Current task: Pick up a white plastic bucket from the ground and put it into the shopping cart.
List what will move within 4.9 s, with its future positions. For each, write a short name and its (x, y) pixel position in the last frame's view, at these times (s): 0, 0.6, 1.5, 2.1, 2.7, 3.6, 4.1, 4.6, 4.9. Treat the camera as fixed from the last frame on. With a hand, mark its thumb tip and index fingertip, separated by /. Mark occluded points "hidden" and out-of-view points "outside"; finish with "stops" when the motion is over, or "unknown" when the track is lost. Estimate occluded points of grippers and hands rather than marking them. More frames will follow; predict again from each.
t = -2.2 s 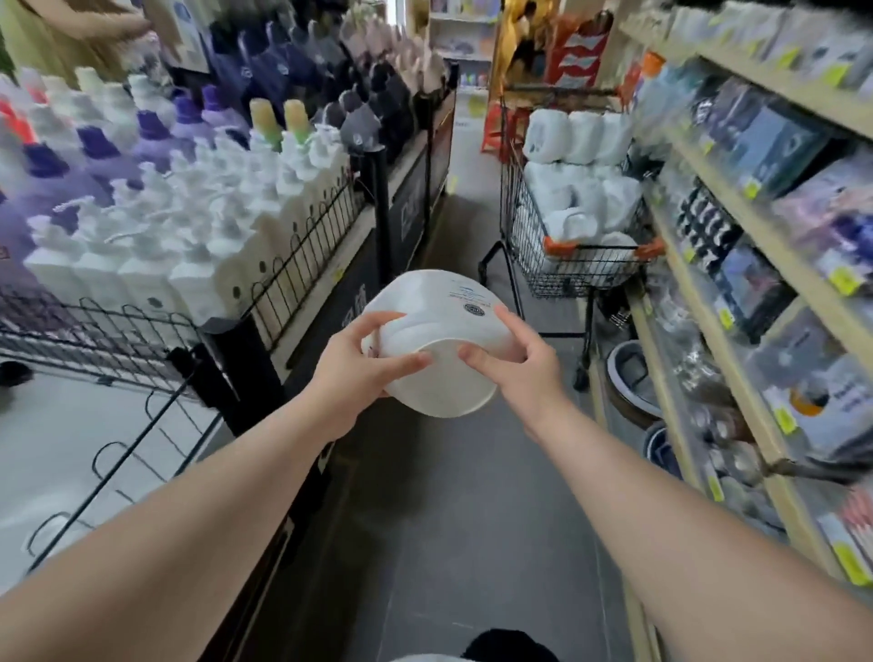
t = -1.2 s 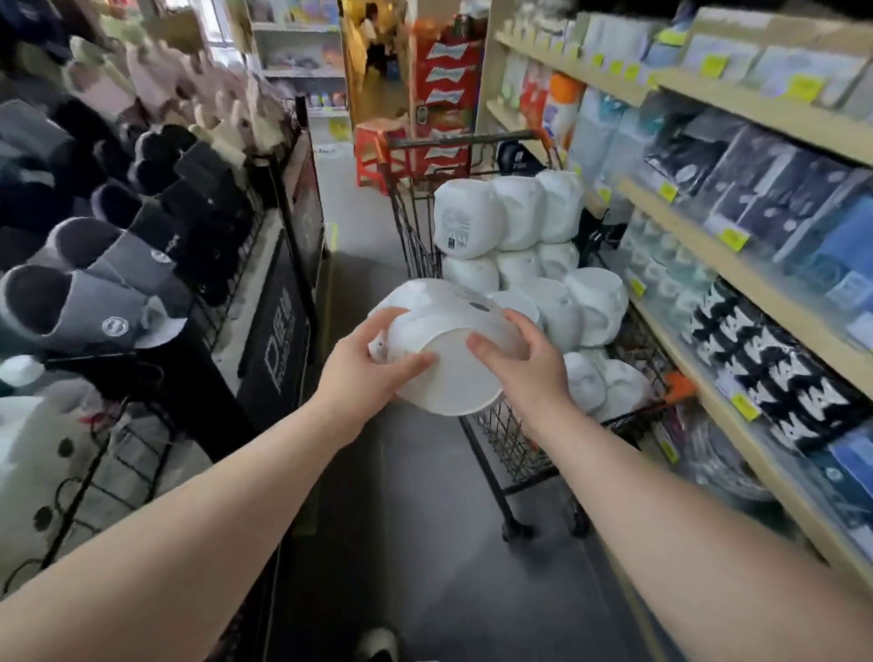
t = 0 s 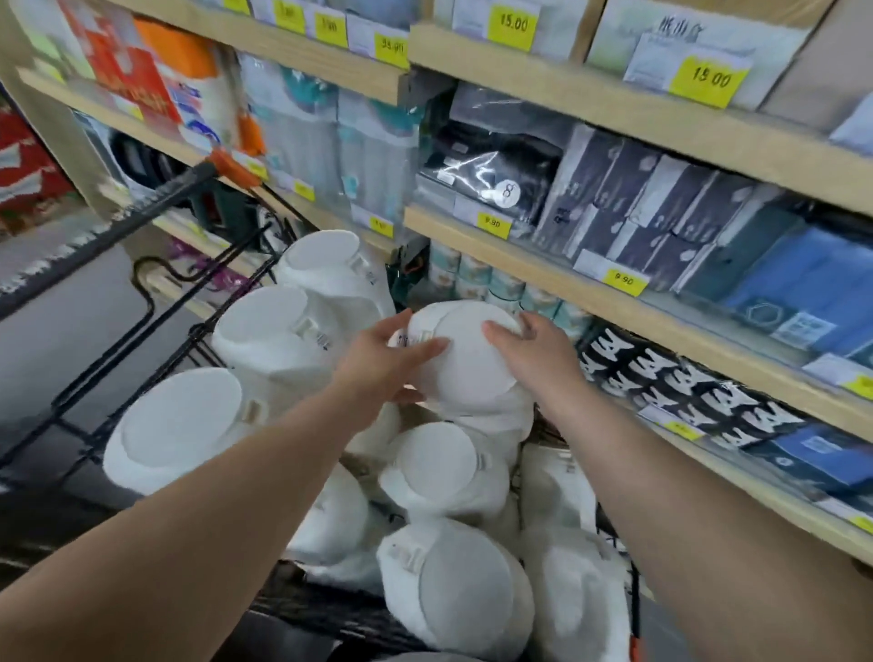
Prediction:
white plastic bucket: (464, 358) (436, 346) (571, 439) stops
left hand: (450, 335)/(414, 308) (419, 323)/(381, 292) outside unknown
right hand: (481, 312)/(506, 311) (431, 305)/(468, 281) outside unknown

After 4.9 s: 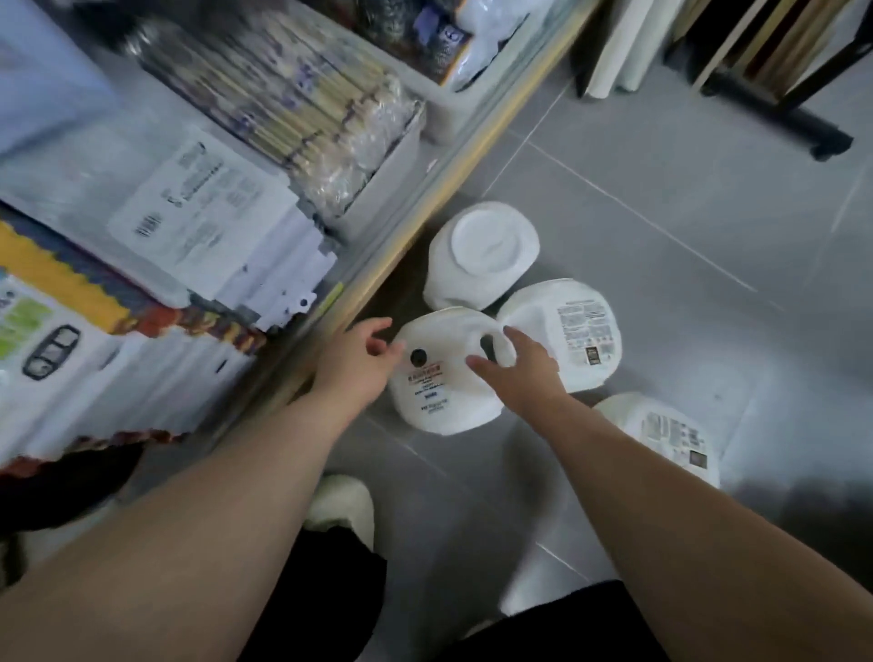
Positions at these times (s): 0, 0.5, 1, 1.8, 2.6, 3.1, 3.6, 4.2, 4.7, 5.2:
white plastic bucket: (447, 371) (448, 369) (524, 231) hidden hidden hidden hidden hidden hidden hidden
left hand: (404, 336)/(390, 315) (439, 337)/(402, 315) outside unknown
right hand: (466, 353)/(507, 324) (443, 367)/(502, 308) (555, 231)/(727, 22) unknown

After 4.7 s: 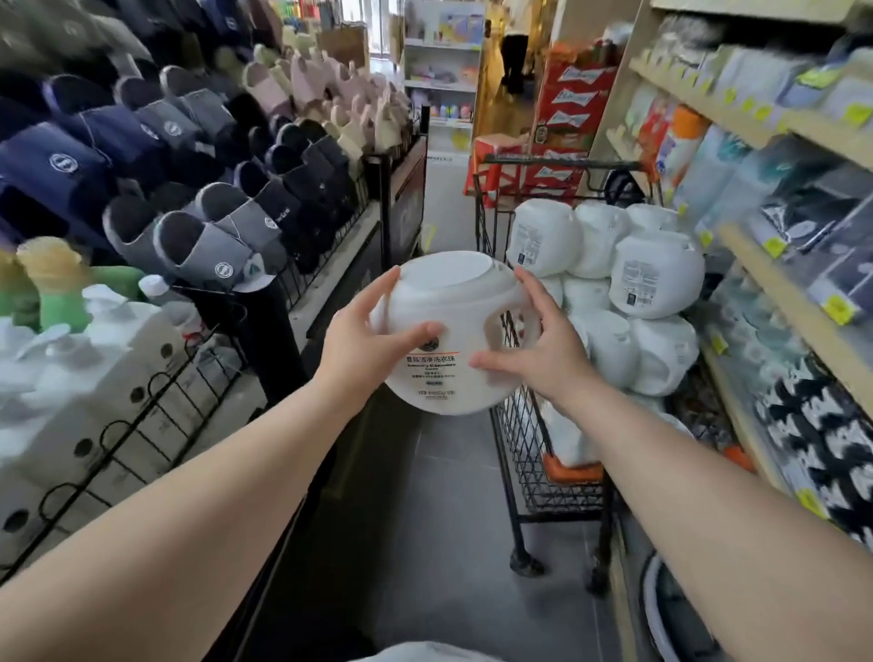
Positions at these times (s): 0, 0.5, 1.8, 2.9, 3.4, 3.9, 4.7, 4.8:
white plastic bucket: (453, 333) (536, 243) (581, 233) hidden hidden hidden hidden hidden
left hand: (443, 321)/(401, 262) (532, 232)/(525, 199) (625, 244)/(648, 239) unknown
right hand: (468, 361)/(512, 267) (538, 264)/(596, 223) (639, 265)/(673, 274) unknown

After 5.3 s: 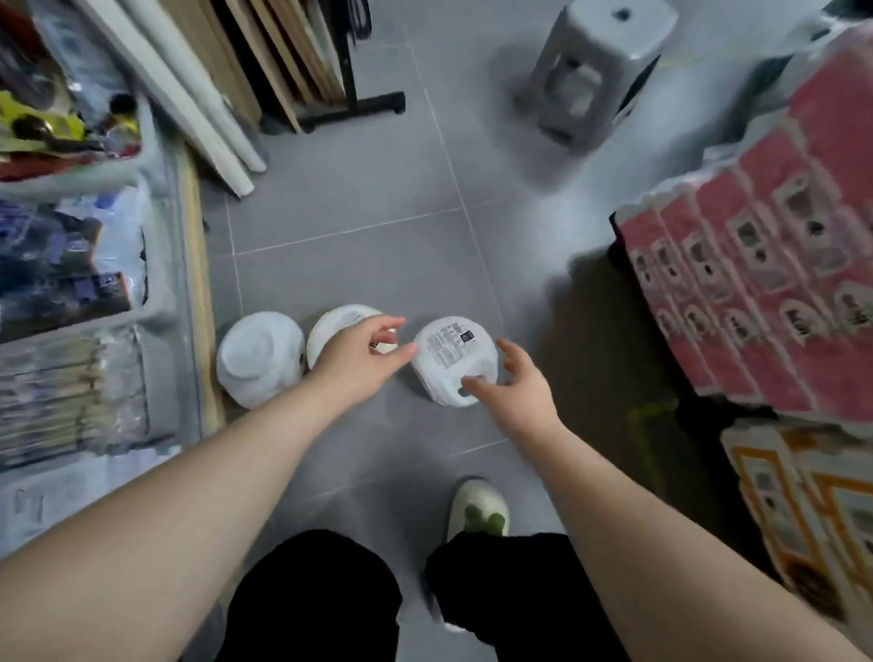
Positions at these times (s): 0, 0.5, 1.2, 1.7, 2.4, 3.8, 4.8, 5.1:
white plastic bucket: (454, 360) (457, 356) (459, 328) (214, 193) hidden hidden hidden hidden
left hand: (417, 345)/(408, 320) (438, 352)/(428, 321) (449, 316)/(429, 287) (91, 66)/(60, 19) unknown
right hand: (463, 381)/(491, 337) (415, 388)/(465, 349) (444, 349)/(474, 308) (142, 173)/(285, 56) unknown

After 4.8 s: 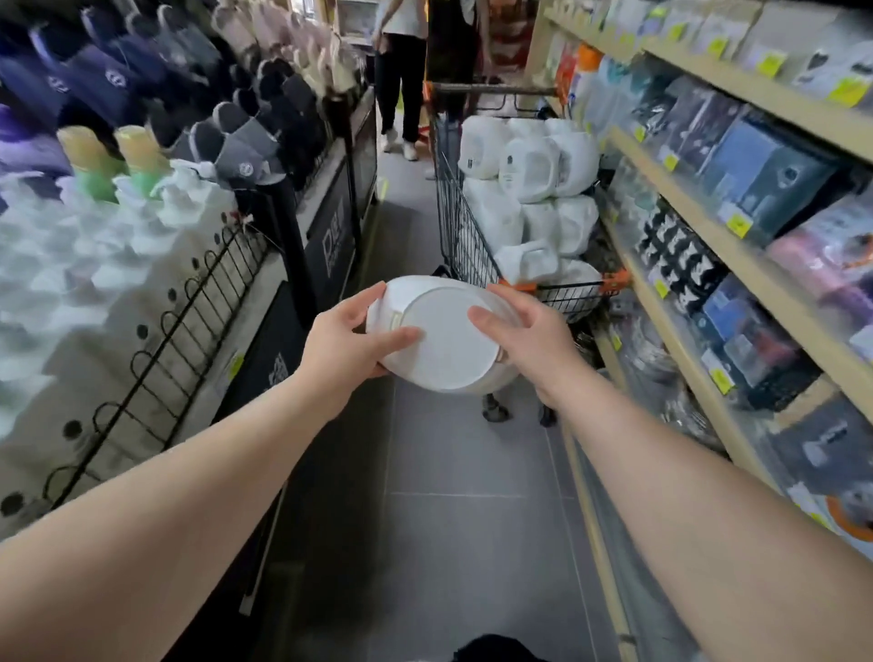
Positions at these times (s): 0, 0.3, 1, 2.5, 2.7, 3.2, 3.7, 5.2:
white plastic bucket: (445, 334) (456, 234) (497, 152) (495, 178) stops
left hand: (422, 326)/(387, 278) (441, 229)/(414, 203) (488, 140)/(482, 137) (578, 166)/(595, 156) (640, 227)/(667, 218) outside unknown
right hand: (467, 308)/(481, 281) (475, 217)/(484, 205) (513, 146)/(524, 149) (584, 178)/(608, 186) (648, 240)/(679, 253) outside unknown

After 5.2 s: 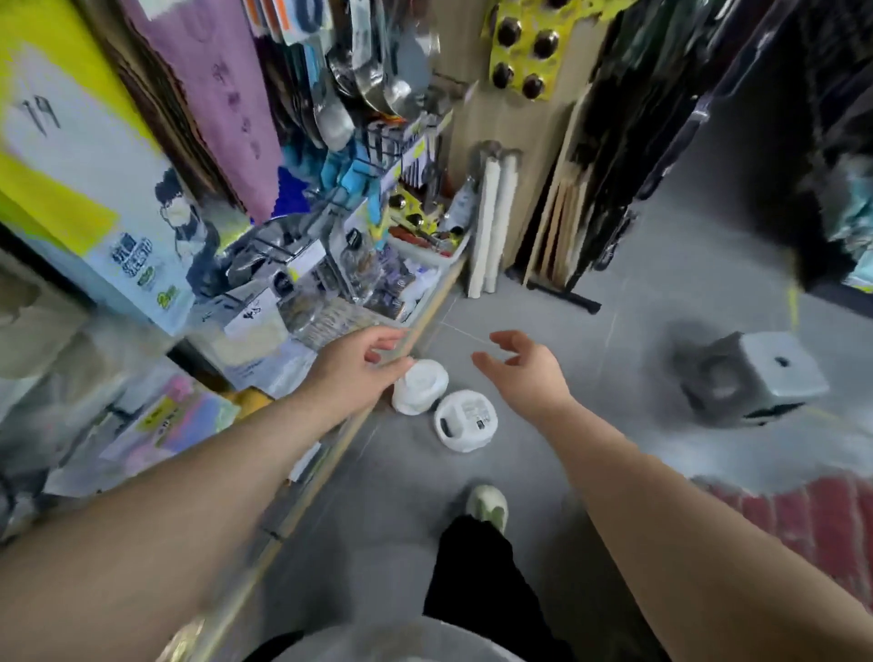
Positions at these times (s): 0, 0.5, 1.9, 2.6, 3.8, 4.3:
white plastic bucket: (420, 386) (420, 386) (422, 281) (348, 247) hidden hidden
left hand: (413, 359)/(407, 332) (417, 352)/(405, 341) (427, 280)/(389, 248) (364, 256)/(265, 217) unknown
right hand: (478, 346)/(493, 328) (455, 336)/(459, 327) (425, 261)/(439, 241) (359, 217)/(327, 182) unknown

